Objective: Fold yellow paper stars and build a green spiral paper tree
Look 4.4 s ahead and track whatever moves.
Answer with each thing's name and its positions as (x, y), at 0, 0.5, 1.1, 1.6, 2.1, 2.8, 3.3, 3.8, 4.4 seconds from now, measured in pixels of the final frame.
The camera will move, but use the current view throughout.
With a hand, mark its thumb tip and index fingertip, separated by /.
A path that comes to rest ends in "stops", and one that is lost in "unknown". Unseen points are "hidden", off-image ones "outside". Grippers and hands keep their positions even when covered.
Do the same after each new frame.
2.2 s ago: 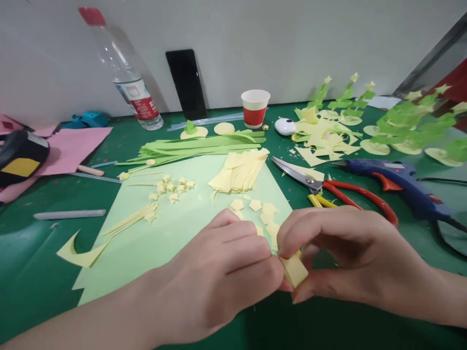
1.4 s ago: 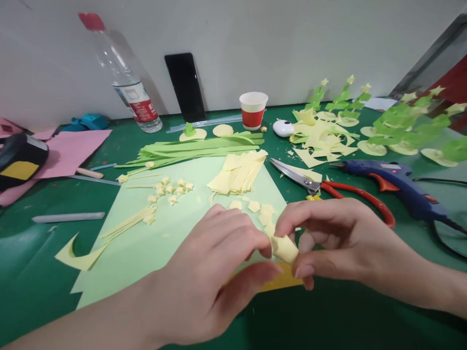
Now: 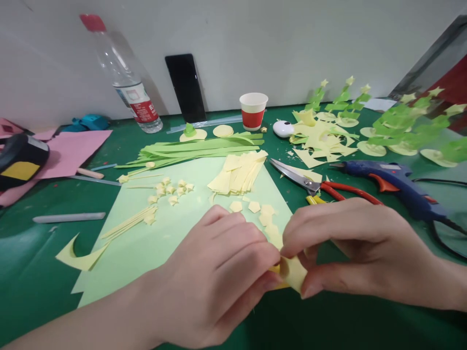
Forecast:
yellow paper star: (293, 273) (289, 274) (291, 279) (282, 264) (289, 295) (284, 261) (285, 265) (280, 253) (289, 282)
left hand: (269, 268)/(273, 279) (265, 271)/(265, 294) (267, 268)/(270, 283) (270, 266)/(262, 279) (272, 288)/(273, 297) (275, 247)/(271, 294) (268, 255)/(264, 267) (245, 258)/(259, 272) (258, 278)/(271, 305)
right hand: (293, 307)/(290, 279) (283, 293)/(291, 285) (286, 287)/(274, 267) (280, 281)/(287, 274) (292, 306)/(282, 302) (286, 266)/(309, 303) (281, 254)/(316, 272) (291, 263)/(298, 288) (313, 293)/(330, 339)

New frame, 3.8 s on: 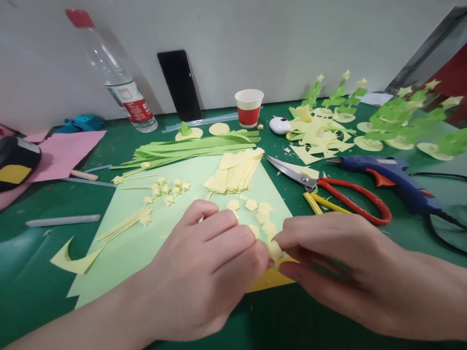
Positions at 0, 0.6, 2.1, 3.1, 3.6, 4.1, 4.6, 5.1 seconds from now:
yellow paper star: (275, 253) (285, 281) (285, 273) (265, 238) (171, 180) (167, 178) stops
left hand: (239, 258)/(254, 273) (253, 279)/(265, 307) (277, 257)/(269, 297) (267, 246)/(276, 238) (173, 173)/(173, 174) (163, 166)/(170, 170) (208, 204)/(236, 221) (264, 230)/(265, 251)
right hand: (285, 263)/(294, 288) (308, 293)/(326, 339) unknown

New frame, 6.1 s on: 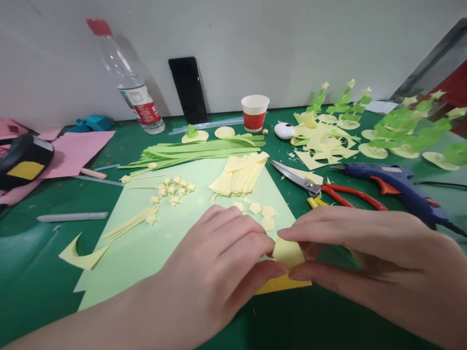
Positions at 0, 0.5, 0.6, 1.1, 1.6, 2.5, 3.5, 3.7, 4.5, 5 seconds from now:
yellow paper star: (288, 253) (285, 254) (286, 255) (292, 264) (290, 261) (295, 275) (295, 263) (296, 255) (296, 291) (299, 279)
left hand: (276, 255)/(269, 272) (277, 252)/(266, 255) (277, 253)/(265, 255) (278, 264)/(267, 270) (278, 257)/(267, 268) (274, 256)/(269, 284) (274, 249)/(268, 264) (277, 257)/(269, 267) (282, 294)/(269, 304) (285, 266)/(263, 286)
right hand: (289, 268)/(286, 261) (284, 268)/(277, 258) (286, 265)/(278, 255) (285, 275)/(282, 273) (288, 271)/(284, 274) (288, 284)/(275, 285) (294, 289)/(276, 262) (288, 275)/(286, 266) (286, 317)/(289, 302) (302, 311)/(272, 273)

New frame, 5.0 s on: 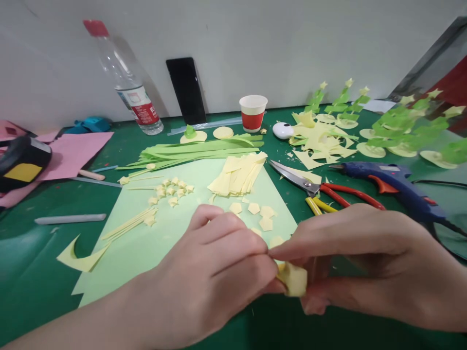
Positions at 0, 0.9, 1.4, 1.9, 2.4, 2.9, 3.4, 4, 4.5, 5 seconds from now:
yellow paper star: hidden (289, 285) (285, 269) (291, 279) (286, 281) (289, 276) (284, 272) (280, 281) (278, 256) (181, 173)
left hand: (281, 267)/(259, 288) (268, 277)/(264, 296) (280, 262)/(265, 274) (286, 279)/(266, 280) (270, 276)/(264, 298) (264, 267)/(269, 294) (278, 274)/(260, 283) (269, 273)/(262, 296) (275, 271)/(286, 251) (187, 167)/(188, 170)
right hand: (298, 313)/(268, 275) (278, 323)/(278, 298) (288, 290)/(274, 269) (281, 311)/(296, 281) (277, 314)/(292, 299) (287, 292)/(280, 273) (280, 277)/(291, 273) (275, 285)/(284, 284) (284, 258)/(279, 263) (276, 212)/(274, 216)

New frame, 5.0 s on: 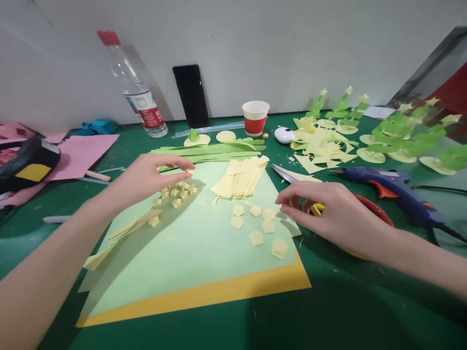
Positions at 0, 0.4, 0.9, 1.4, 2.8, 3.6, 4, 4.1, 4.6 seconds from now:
yellow paper star: (269, 214) (269, 214) (273, 215) (302, 225) (308, 240) (303, 247) (299, 263) (301, 268) (300, 236)
left hand: (193, 170)/(193, 172) (188, 169)/(189, 176) (247, 211)/(259, 228) (290, 227)/(284, 277) (302, 239)/(270, 256) (282, 239)/(260, 268) (274, 258)/(260, 292) (270, 262)/(265, 294) (277, 234)/(275, 255)
right hand: (278, 214)/(276, 218) (274, 215)/(264, 213) (276, 217)/(269, 216) (302, 242)/(295, 233) (301, 247)/(300, 239) (302, 251)/(285, 247) (287, 282)/(275, 274) (295, 287)/(275, 273) (290, 257)/(290, 242)

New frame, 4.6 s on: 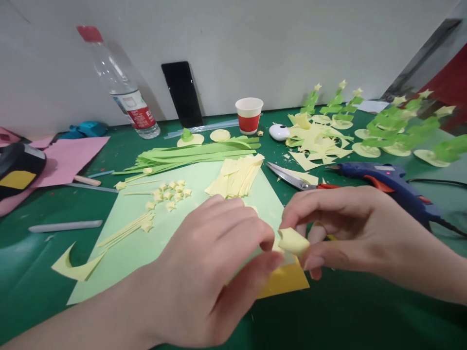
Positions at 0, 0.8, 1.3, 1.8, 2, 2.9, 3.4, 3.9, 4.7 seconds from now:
yellow paper star: (293, 242) (301, 286) (304, 282) (289, 255) (294, 267) (303, 270) (295, 263) (288, 272) (290, 251)
left hand: (269, 241)/(268, 263) (287, 276)/(262, 314) (295, 265)/(273, 292) (288, 262)/(268, 264) (297, 269)/(267, 274) (281, 266)/(282, 278) (290, 267)/(276, 277) (271, 264)/(261, 293) (278, 249)/(267, 259)
right hand: (283, 265)/(284, 248) (291, 305)/(299, 288) (303, 305)/(281, 265) (289, 275)/(289, 265) (297, 287)/(294, 271) (301, 292)/(296, 269) (290, 277)/(289, 266) (287, 296)/(281, 284) (289, 266)/(294, 259)

